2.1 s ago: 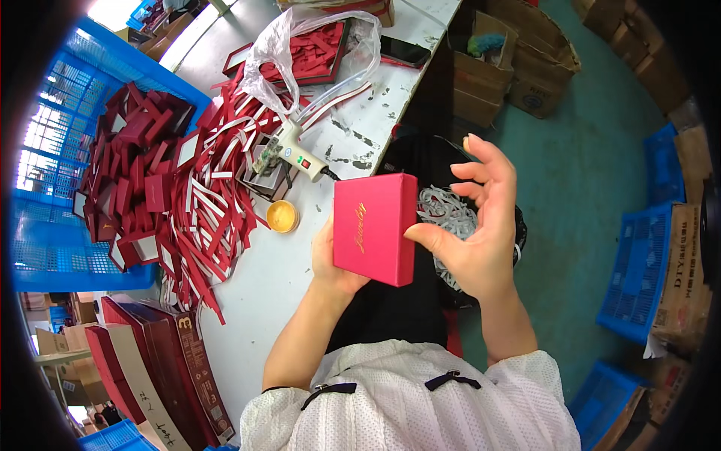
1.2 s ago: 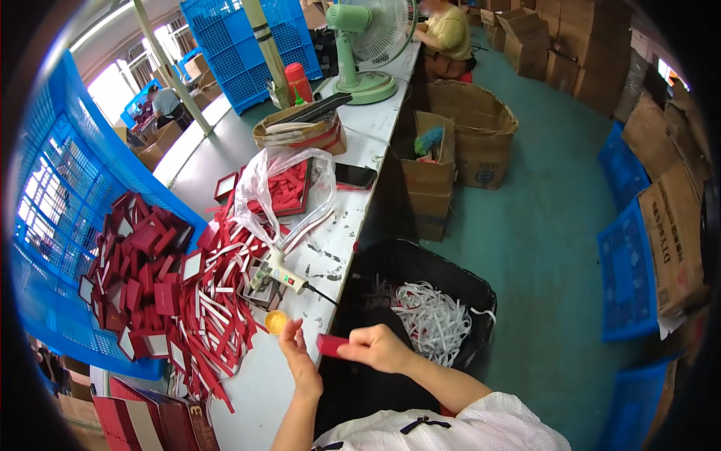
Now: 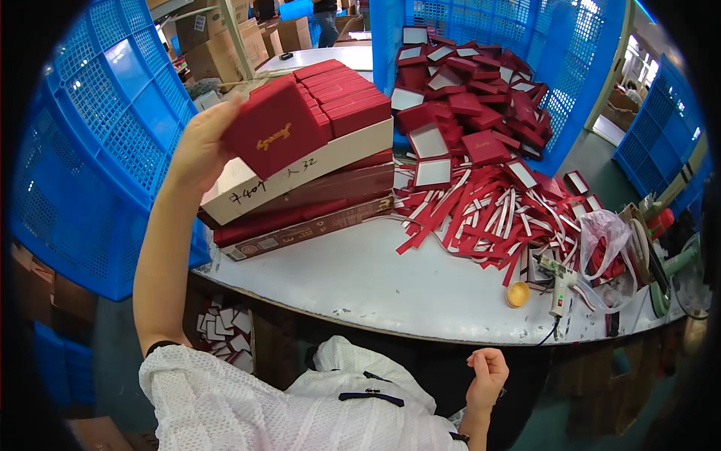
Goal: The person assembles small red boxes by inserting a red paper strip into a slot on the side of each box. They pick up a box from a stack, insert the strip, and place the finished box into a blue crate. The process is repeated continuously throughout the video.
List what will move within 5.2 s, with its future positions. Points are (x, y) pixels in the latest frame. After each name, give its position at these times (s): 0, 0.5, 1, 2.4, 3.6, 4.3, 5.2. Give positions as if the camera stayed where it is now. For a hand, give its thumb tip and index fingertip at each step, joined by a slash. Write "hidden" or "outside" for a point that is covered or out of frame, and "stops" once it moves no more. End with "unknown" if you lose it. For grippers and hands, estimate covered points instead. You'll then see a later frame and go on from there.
red jewelry box lid: (274, 127) (292, 131) (292, 139) hidden hidden hidden hidden
red paper strip: hidden hidden hidden hidden (528, 351) (529, 376) (521, 352)
white backing strip: hidden hidden hidden hidden (530, 344) (529, 375) (518, 416)
left hand: (230, 95)/(253, 103) (276, 102)/(272, 115) (230, 86)/(243, 95) (368, 113)/(376, 75) (532, 336)/(527, 344) (521, 381)/(518, 380) (507, 277)/(516, 268)
right hand: (479, 354)/(479, 354) (477, 354)/(476, 355) (479, 359)/(479, 360) (503, 269)/(506, 262) (522, 365)/(522, 360) (531, 388)/(539, 383) (519, 420)/(521, 419)

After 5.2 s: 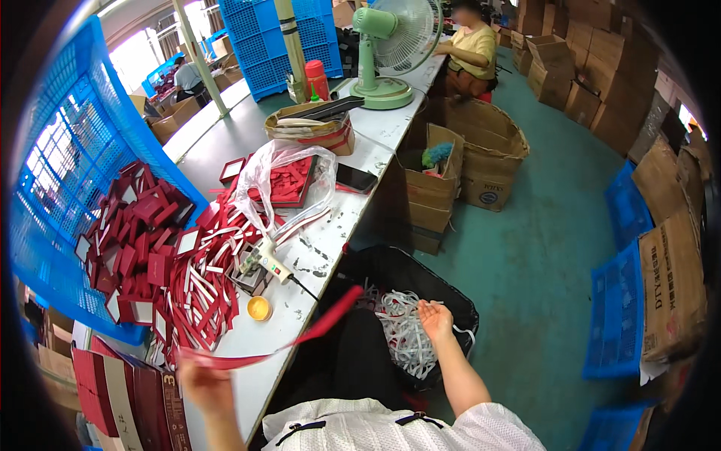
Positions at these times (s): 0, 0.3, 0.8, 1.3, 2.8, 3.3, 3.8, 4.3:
red paper strip: (282, 348) (204, 353) (336, 376) (399, 351) (370, 321) (287, 324) (401, 330) (424, 321)
white backing strip: (428, 303) hidden hidden hidden (411, 307) (392, 269) hidden hidden
left hand: (188, 360)/(186, 347) (158, 346)/(163, 332) (283, 371)/(294, 363) (235, 365)/(257, 369) (353, 330)/(358, 331) (270, 329)/(279, 320) (222, 191)/(227, 191) (255, 180)/(252, 175)
right hand: (434, 303)/(432, 301) (425, 301)/(424, 291) (378, 324)/(325, 315) (421, 278)/(408, 284) (433, 298)/(428, 299) (410, 294)/(410, 279) (452, 288)/(443, 306) (453, 293)/(445, 304)

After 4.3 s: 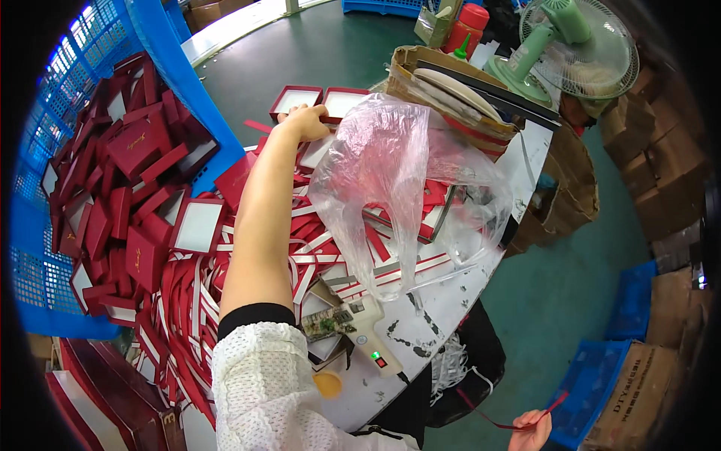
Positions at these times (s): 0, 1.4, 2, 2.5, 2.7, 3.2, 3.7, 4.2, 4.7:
red jewelry box lid: (296, 101) (228, 317) outside outside outside outside outside outside outside
red paper strip: (509, 426) outside outside outside outside outside outside outside outside
left hand: (326, 128)/(323, 116) (219, 340)/(224, 334) outside/(385, 444) outside outside outside outside outside outside
right hand: (547, 415)/(535, 420) outside outside outside outside outside outside outside/(496, 450) outside/(489, 448)

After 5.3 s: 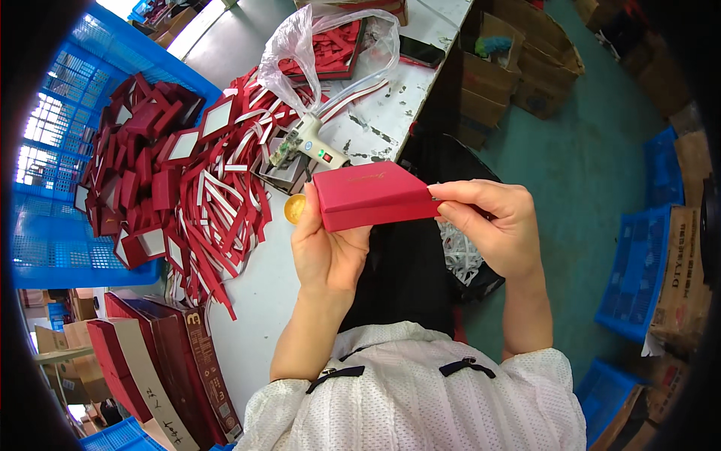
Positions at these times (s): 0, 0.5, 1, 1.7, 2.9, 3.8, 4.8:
red jewelry box lid: (372, 194) (374, 201) (362, 188) (375, 209) (380, 228) (402, 268) (146, 434)
red paper strip: (400, 211) (402, 210) (396, 213) (412, 217) (407, 230) hidden hidden
left hand: (303, 188)/(324, 176) (309, 193)/(334, 186) (308, 188)/(338, 175) (305, 206)/(334, 197) (353, 213)/(385, 189) (367, 249)/(366, 261) outside
right hand: (446, 207)/(439, 189) (441, 200)/(434, 185) (452, 213)/(448, 193) (442, 200)/(445, 171) (419, 244)/(448, 183) (481, 144)/(551, 77) (370, 279)/(367, 279)

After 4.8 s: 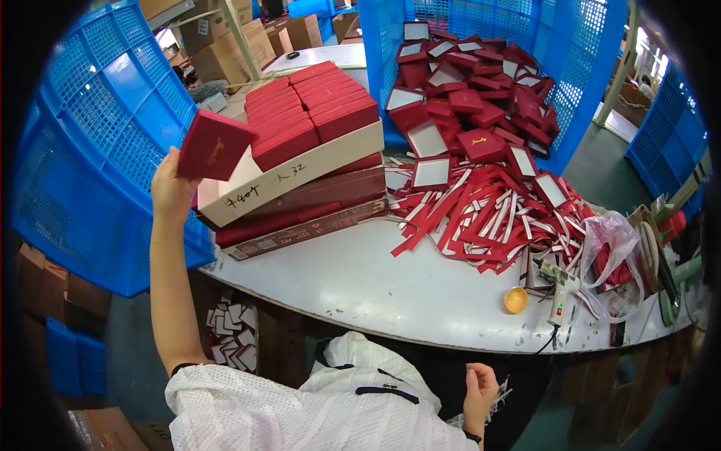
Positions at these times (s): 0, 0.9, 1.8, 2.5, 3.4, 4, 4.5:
red paper strip: hidden hidden (516, 265) (536, 392) (544, 382) (505, 369) (543, 404)
white backing strip: hidden hidden hidden (494, 413) (545, 381) (499, 407) hidden
left hand: (170, 150)/(188, 147) (195, 158)/(197, 151) (506, 280)/(504, 279) (455, 399)/(462, 400) (537, 386)/(531, 393) (477, 316)/(472, 326) (538, 393)/(537, 404)
right hand: (471, 371)/(470, 368) (462, 378)/(461, 375) (477, 356)/(471, 347) (577, 384)/(579, 368) (538, 397)/(551, 392) (516, 431)/(518, 426) (536, 420)/(556, 406)

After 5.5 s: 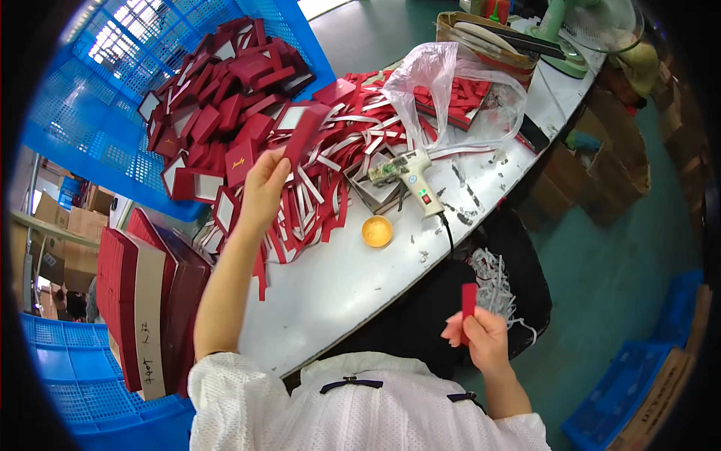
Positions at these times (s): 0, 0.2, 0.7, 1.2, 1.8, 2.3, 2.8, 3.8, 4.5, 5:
red jewelry box lid: (304, 135) (399, 207) (463, 304) (461, 279) (459, 285) (452, 273) (445, 273) (452, 276) (462, 268) (462, 268)
red paper strip: (469, 307) (482, 279) (530, 262) (474, 316) (473, 326) (469, 311) (473, 296) (484, 303) (476, 292) (474, 291)
left hand: (281, 161)/(288, 156) (333, 223)/(369, 212) (435, 322)/(459, 279) (444, 293)/(471, 277) (457, 316)/(470, 293) (448, 294)/(457, 271) (391, 257)/(421, 240) (401, 253)/(431, 248) (412, 250)/(444, 246) (426, 261)/(464, 251)
right hand: (468, 317)/(453, 320) (475, 295)/(461, 296) (509, 284)/(515, 277) (480, 333)/(485, 344) (478, 338)/(482, 348) (484, 319)/(482, 324) (512, 299)/(511, 284) (519, 304)/(520, 294) (516, 300)/(521, 287) (503, 301)/(505, 286)

